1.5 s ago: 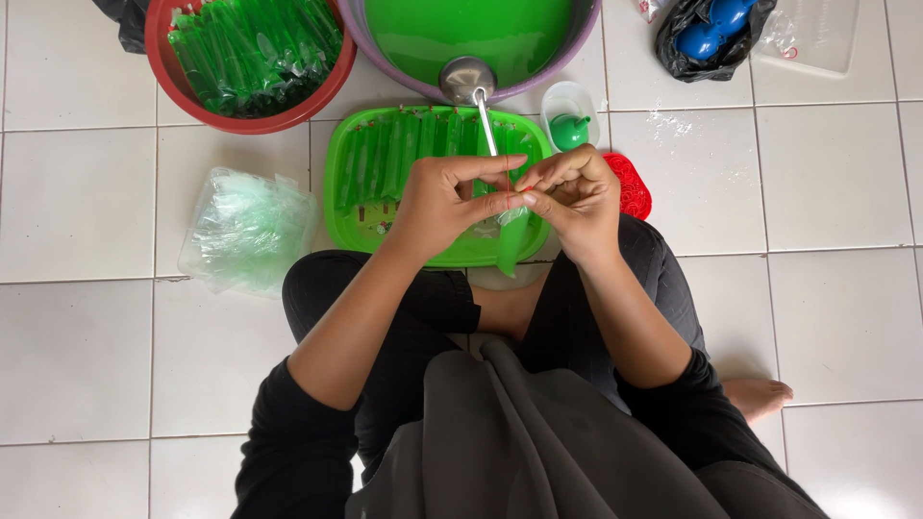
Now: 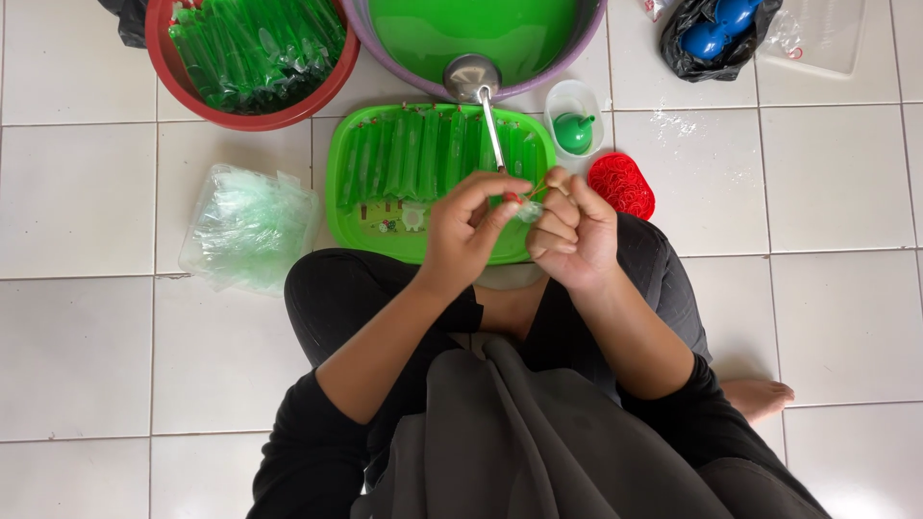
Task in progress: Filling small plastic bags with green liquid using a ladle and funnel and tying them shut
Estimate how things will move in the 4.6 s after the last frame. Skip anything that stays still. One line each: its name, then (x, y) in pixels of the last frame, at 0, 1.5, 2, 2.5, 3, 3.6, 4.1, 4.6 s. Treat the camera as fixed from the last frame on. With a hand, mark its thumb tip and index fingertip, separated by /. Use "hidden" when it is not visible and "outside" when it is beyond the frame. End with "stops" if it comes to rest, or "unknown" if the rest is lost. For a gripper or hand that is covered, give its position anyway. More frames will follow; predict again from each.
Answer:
small plastic bag of green liquid: (531, 213) (511, 206) (505, 225) (504, 223) (489, 223) (487, 222) (503, 224) (507, 224)
red rubber band: (528, 193) (515, 187) (509, 200) (503, 211) (488, 207) (491, 199) (503, 197) hidden
left hand: (519, 203)/(527, 185) (492, 192)/(505, 177) (510, 205)/(500, 207) (474, 200)/(462, 210) (467, 202)/(494, 173) (492, 182)/(497, 168) (506, 208)/(506, 195) (511, 218)/(504, 211)
right hand: (577, 181)/(558, 179) (509, 195)/(514, 190) (498, 218)/(507, 215) (496, 211)/(501, 210) (481, 213)/(490, 209) (483, 209)/(491, 208) (506, 197)/(503, 191) (508, 205)/(506, 200)

